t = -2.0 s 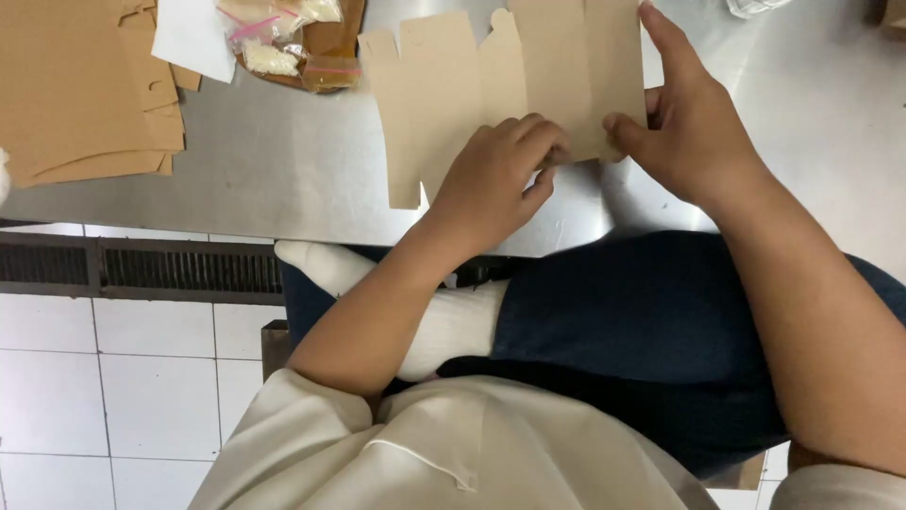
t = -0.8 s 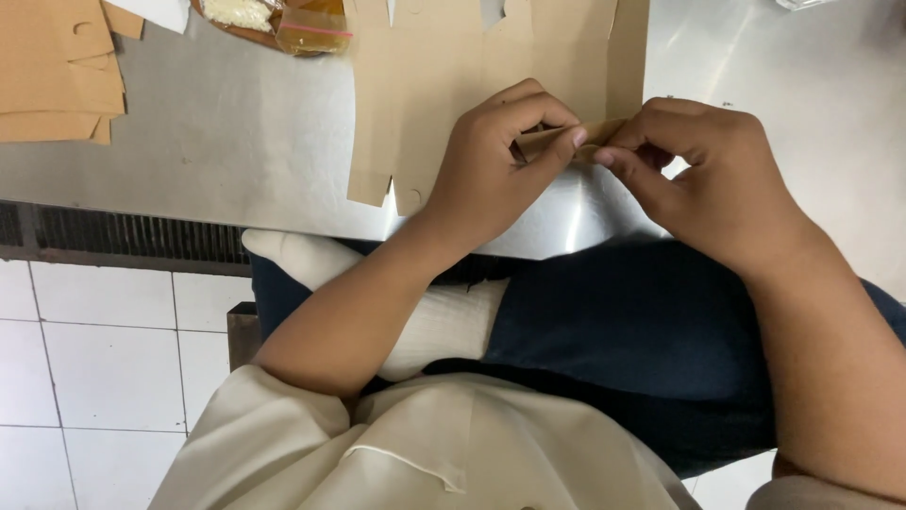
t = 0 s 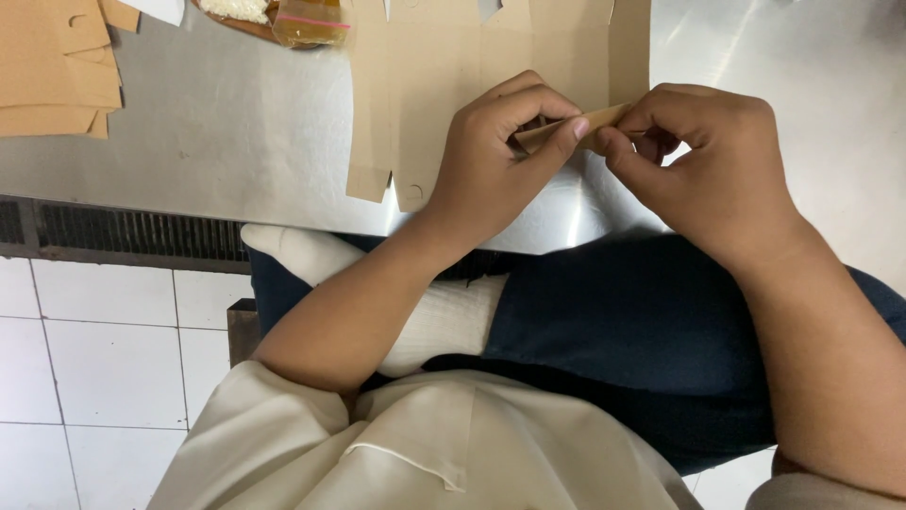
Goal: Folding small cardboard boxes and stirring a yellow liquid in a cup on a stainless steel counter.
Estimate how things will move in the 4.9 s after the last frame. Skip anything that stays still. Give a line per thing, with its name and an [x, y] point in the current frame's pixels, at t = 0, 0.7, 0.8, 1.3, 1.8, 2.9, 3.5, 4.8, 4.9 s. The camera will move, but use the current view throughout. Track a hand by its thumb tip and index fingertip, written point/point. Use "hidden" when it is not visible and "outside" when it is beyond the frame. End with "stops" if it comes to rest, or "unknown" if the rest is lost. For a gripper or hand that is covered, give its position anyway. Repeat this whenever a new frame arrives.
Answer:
brown cardboard box blank: [495, 60] [489, 54] [490, 54] [485, 66] [480, 76] [528, 101] [573, 46] [542, 82] [542, 82]
left hand: [586, 122]/[584, 138] [578, 114]/[577, 125] [577, 117]/[577, 127] [583, 121]/[585, 128] [592, 152]/[578, 145] [591, 198]/[591, 216] [617, 178]/[615, 76] [597, 141]/[587, 156] [597, 141]/[586, 155]
right hand: [603, 136]/[618, 154] [617, 139]/[616, 134] [618, 135]/[619, 131] [619, 128]/[628, 117] [615, 142]/[613, 129] [646, 44]/[658, 18] [716, 93]/[722, 83] [631, 149]/[654, 169] [635, 149]/[655, 172]

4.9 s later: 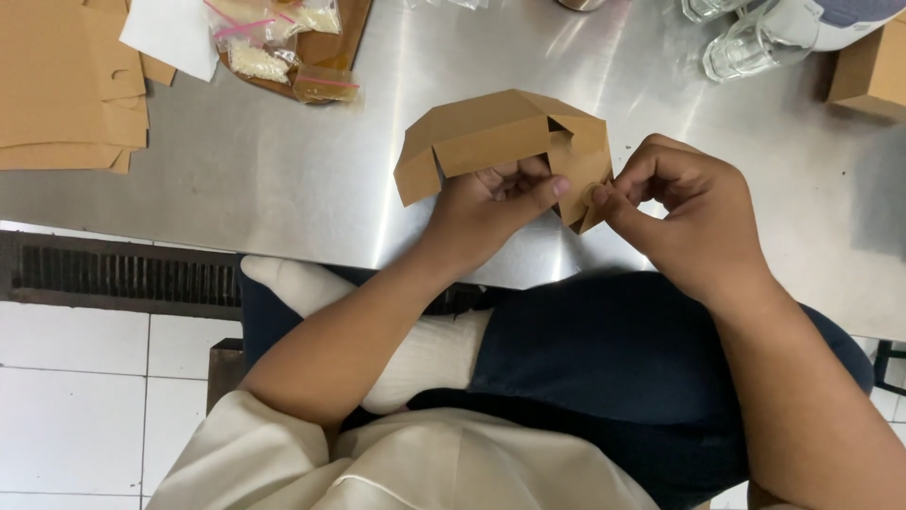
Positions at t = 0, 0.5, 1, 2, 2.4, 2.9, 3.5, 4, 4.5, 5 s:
brown cardboard box blank: [517, 137] [515, 142] [519, 125] [513, 132] [515, 135] [523, 143] [588, 152] [628, 125] [571, 161] [554, 167]
left hand: [563, 185]/[555, 197] [567, 193]/[561, 197] [562, 182]/[553, 173] [588, 212]/[569, 194] [576, 210]/[576, 202] [575, 224]/[567, 226] [576, 234]/[608, 222] [559, 208]/[526, 222] [569, 211]/[552, 222] [577, 221]/[560, 230]
right hand: [594, 193]/[611, 211] [593, 190]/[610, 205] [605, 171]/[620, 187] [577, 194]/[586, 207] [585, 195]/[594, 206] [651, 154]/[650, 163] [670, 200]/[620, 157] [652, 172]/[633, 173] [594, 207]/[608, 216] [589, 224]/[599, 235]

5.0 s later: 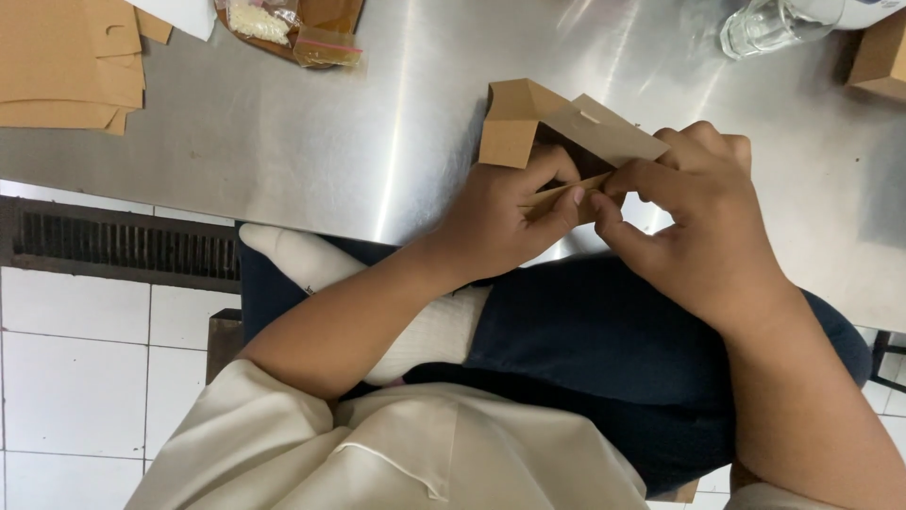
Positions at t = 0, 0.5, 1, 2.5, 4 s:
brown cardboard box blank: [563, 139] [554, 135] [552, 125] [545, 120] [577, 89]
left hand: [585, 195]/[567, 204] [581, 199]/[566, 208] [571, 178]/[565, 187] [550, 157]/[578, 138] [562, 171]/[577, 181]
right hand: [596, 201]/[607, 212] [605, 206]/[616, 216] [599, 196]/[609, 170] [634, 161]/[607, 183] [637, 135]/[631, 97]

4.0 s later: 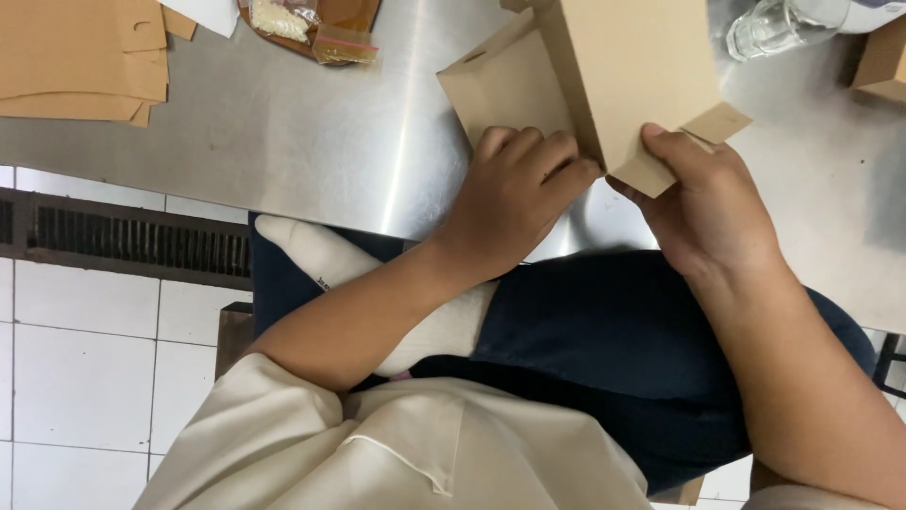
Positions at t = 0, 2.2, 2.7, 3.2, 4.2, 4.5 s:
brown cardboard box blank: [587, 82] [594, 154] [586, 187] [582, 180] [567, 63] [560, 53]
right hand: [646, 128]/[641, 91] [647, 120]/[653, 131] [638, 141]/[624, 167] [636, 141]/[670, 158] [661, 119]/[625, 134] [709, 133]/[677, 96]

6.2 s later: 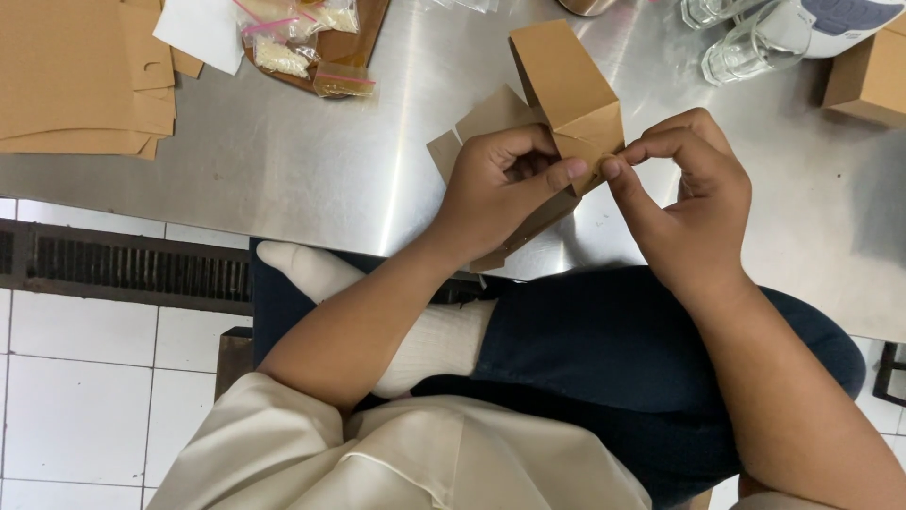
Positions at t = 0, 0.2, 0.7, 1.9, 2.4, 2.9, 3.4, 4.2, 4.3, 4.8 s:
brown cardboard box blank: [545, 130] [545, 128] [546, 124] [511, 107] [519, 118] [564, 123] [546, 121] [514, 121] [510, 124] [532, 112]
left hand: [583, 165]/[584, 158] [576, 158]/[565, 156] [582, 172]/[559, 171] [506, 177]/[534, 180] [482, 185]/[505, 212] [497, 122]/[515, 107] [492, 127]/[450, 52] [543, 168]/[535, 105] [567, 173]/[544, 133] [548, 136]/[547, 148]
right hand: [606, 154]/[624, 161] [623, 150]/[636, 156] [615, 156]/[626, 162] [589, 198]/[615, 134] [569, 213]/[570, 212] [521, 224]/[531, 205] [621, 101]/[627, 77] [605, 148]/[599, 134] [597, 157]/[590, 143] [592, 153]/[612, 154]

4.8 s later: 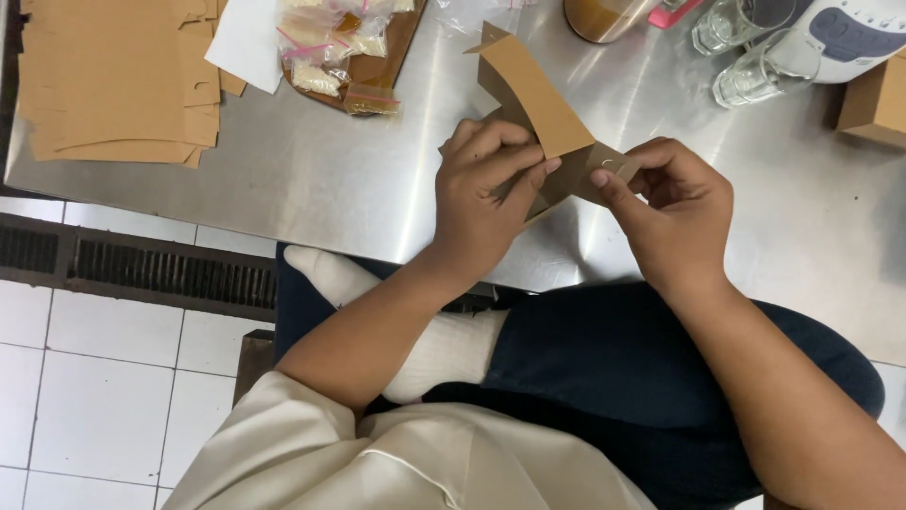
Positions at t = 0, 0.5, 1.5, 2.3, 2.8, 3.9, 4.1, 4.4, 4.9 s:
brown cardboard box blank: [542, 130] [532, 137] [528, 151] [520, 154] [520, 158] [552, 146] [552, 118] [577, 148] [575, 160]
left hand: [556, 153]/[556, 164] [572, 175]/[570, 174] [582, 187]/[582, 175] [573, 185]/[574, 164] [576, 192]/[577, 170] [585, 200]/[582, 185] [579, 185]/[576, 184] [596, 224]/[591, 223] [597, 249]/[598, 255]
right hand: [600, 170]/[619, 171] [602, 173]/[611, 175] [596, 183]/[602, 182] [607, 175]/[617, 180] [599, 184]/[606, 183] [595, 185]/[596, 183] [624, 188]/[622, 190] [645, 148]/[665, 126] [661, 144]/[687, 135]

